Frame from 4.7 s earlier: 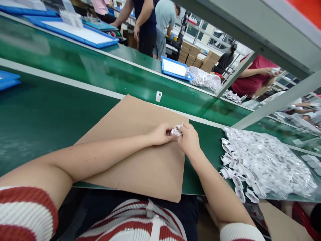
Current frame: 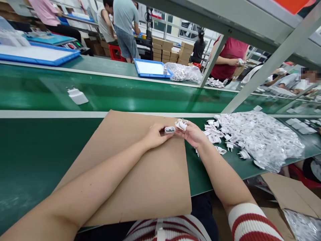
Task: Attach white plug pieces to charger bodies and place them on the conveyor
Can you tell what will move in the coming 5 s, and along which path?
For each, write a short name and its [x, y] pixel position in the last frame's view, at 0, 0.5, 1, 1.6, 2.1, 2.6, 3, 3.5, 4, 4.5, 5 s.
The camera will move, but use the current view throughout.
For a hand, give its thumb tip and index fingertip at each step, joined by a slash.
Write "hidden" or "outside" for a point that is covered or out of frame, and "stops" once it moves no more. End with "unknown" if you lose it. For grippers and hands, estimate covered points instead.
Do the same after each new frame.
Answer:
white charger body: [170, 130] [171, 133] [172, 133] [166, 131] [167, 113] [177, 122] [180, 126] [179, 128] [175, 133] [158, 116] [145, 101]
white two-pin plug piece: [180, 125] [173, 130] [173, 130] [168, 128] [167, 109] [183, 111] [186, 114] [187, 117] [180, 120] [155, 113] [144, 98]
left hand: [172, 134]/[171, 130] [175, 138]/[172, 135] [175, 138]/[169, 137] [175, 140]/[174, 134] [185, 115]/[177, 110] [199, 122]/[194, 117] [206, 127]/[202, 123] [204, 129]/[198, 117] [199, 131]/[195, 122] [168, 116]/[162, 109] [158, 105]/[153, 98]
right hand: [178, 122]/[178, 121] [170, 131]/[171, 127] [173, 132]/[170, 130] [170, 134]/[174, 122] [180, 129]/[187, 116] [188, 132]/[200, 117] [194, 135]/[212, 121] [198, 135]/[215, 124] [197, 140]/[211, 125] [199, 137]/[197, 129] [192, 136]/[191, 130]

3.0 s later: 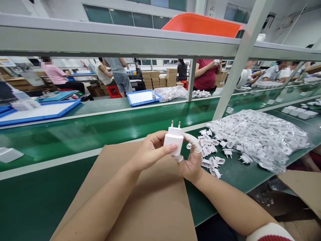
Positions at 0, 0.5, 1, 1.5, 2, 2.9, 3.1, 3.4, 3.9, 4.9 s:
white charger body: [173, 143] [172, 146] [169, 152] [154, 138] [139, 126] [127, 131] stops
white two-pin plug piece: [175, 131] [177, 133] [171, 138] [150, 135] [138, 124] [125, 127] stops
white two-pin plug piece: hidden hidden hidden hidden hidden hidden hidden [175, 147] [166, 153] [165, 154]
left hand: [178, 146]/[178, 141] [179, 147]/[172, 136] [174, 151]/[167, 143] [158, 138]/[151, 132] [148, 129]/[143, 123] [162, 159]/[157, 149] [160, 157]/[160, 150] [155, 152]/[157, 153] [162, 164]/[163, 156] [161, 157]/[160, 155]
right hand: [176, 154]/[186, 137] [179, 152]/[186, 140] [179, 158]/[181, 142] [192, 151]/[189, 143] [184, 152]/[182, 145] [177, 159]/[177, 153] [181, 156]/[177, 152] [175, 148]/[172, 145] [159, 157]/[161, 151] [166, 158]/[163, 157]

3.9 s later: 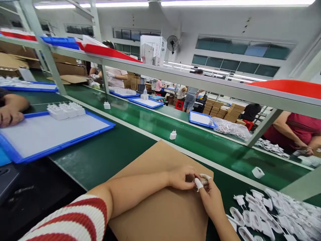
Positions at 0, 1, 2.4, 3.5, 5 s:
white charger body: [258, 172] [258, 172] [258, 172] [258, 172] [190, 146]
left hand: [196, 186]/[200, 181] [197, 180]/[196, 178] [196, 181]/[196, 183] [196, 180]/[195, 182] [197, 152]/[197, 148]
right hand: [197, 179]/[199, 175] [201, 185]/[198, 182] [202, 189]/[195, 180] [195, 185]/[193, 177] [207, 180]/[207, 176]

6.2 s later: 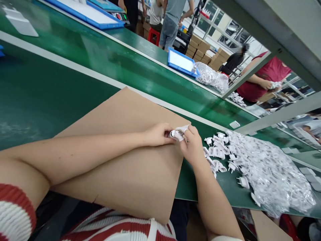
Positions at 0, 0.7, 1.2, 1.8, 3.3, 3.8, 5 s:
white charger body: [174, 135] [175, 135] [181, 123] [168, 91] [165, 87] stops
white charger body: [235, 125] [235, 125] [235, 125] [235, 125] [235, 125] [235, 125] [203, 115]
white two-pin plug piece: [179, 133] [178, 133] [180, 119] [165, 87] [23, 9] stops
left hand: [178, 142]/[173, 139] [178, 142]/[171, 138] [181, 128]/[179, 123] [171, 95]/[165, 84] [184, 138]/[188, 136] [180, 133]/[180, 128] [192, 113]/[189, 107]
right hand: [181, 136]/[175, 133] [182, 137]/[177, 138] [182, 133]/[185, 123] [185, 134]/[178, 133] [188, 134]/[179, 138] [209, 145]/[206, 139] [185, 140]/[183, 135]

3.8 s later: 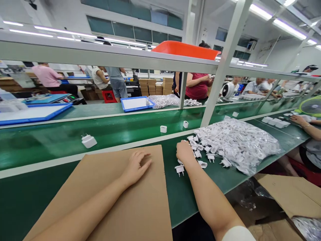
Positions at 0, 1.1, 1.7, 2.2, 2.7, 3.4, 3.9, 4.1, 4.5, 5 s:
white charger body: [164, 129] [161, 134] [166, 164] [131, 163] [123, 165] [118, 171] [119, 171] [122, 171] [108, 139] [88, 146]
white charger body: [186, 124] [186, 124] [186, 124] [186, 124] [186, 124] [186, 124] [186, 124] [186, 124] [186, 124] [124, 133]
white two-pin plug piece: hidden hidden [186, 160] [129, 159] [120, 161] [123, 167] [122, 167] [118, 169] [105, 137] [85, 142]
left hand: [150, 160]/[150, 155] [156, 136]/[153, 133] [155, 163]/[149, 157] [151, 163]/[150, 157] [151, 164]/[150, 159] [151, 166]/[149, 164] [151, 166]/[148, 165] [152, 164]/[151, 159] [125, 138]/[121, 134] [138, 135]/[131, 128]
right hand: [181, 152]/[178, 149] [158, 162]/[155, 159] [155, 158]/[154, 153] [150, 152]/[152, 151] [147, 155]/[149, 151] [152, 160]/[148, 162] [154, 159]/[150, 162] [152, 156]/[150, 147] [183, 147]/[183, 142] [174, 145]/[172, 143]

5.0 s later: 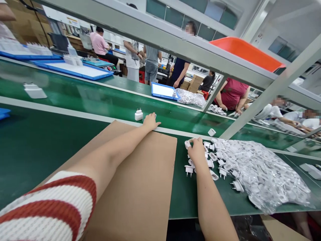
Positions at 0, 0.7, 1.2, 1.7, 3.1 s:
white charger body: [154, 116] [163, 149] [167, 152] [167, 152] [152, 123]
white two-pin plug piece: [188, 144] [176, 145] [167, 147] [161, 150] [154, 120]
left hand: [159, 122]/[155, 113] [163, 156]/[167, 144] [164, 157]/[165, 151] [165, 157]/[163, 153] [156, 126]/[154, 122]
right hand: [190, 145]/[188, 143] [176, 145]/[177, 139] [166, 148]/[169, 143] [165, 151]/[162, 144] [191, 155]/[190, 150]

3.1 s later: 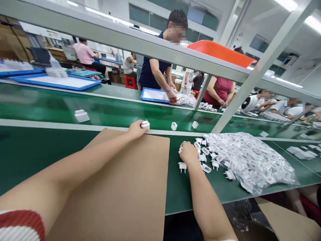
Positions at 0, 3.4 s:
white charger body: [145, 126] [89, 116]
white two-pin plug piece: [145, 123] [88, 111]
left hand: [148, 129]/[146, 125] [171, 142]/[172, 144]
right hand: [184, 152]/[183, 147] [155, 103]/[157, 96]

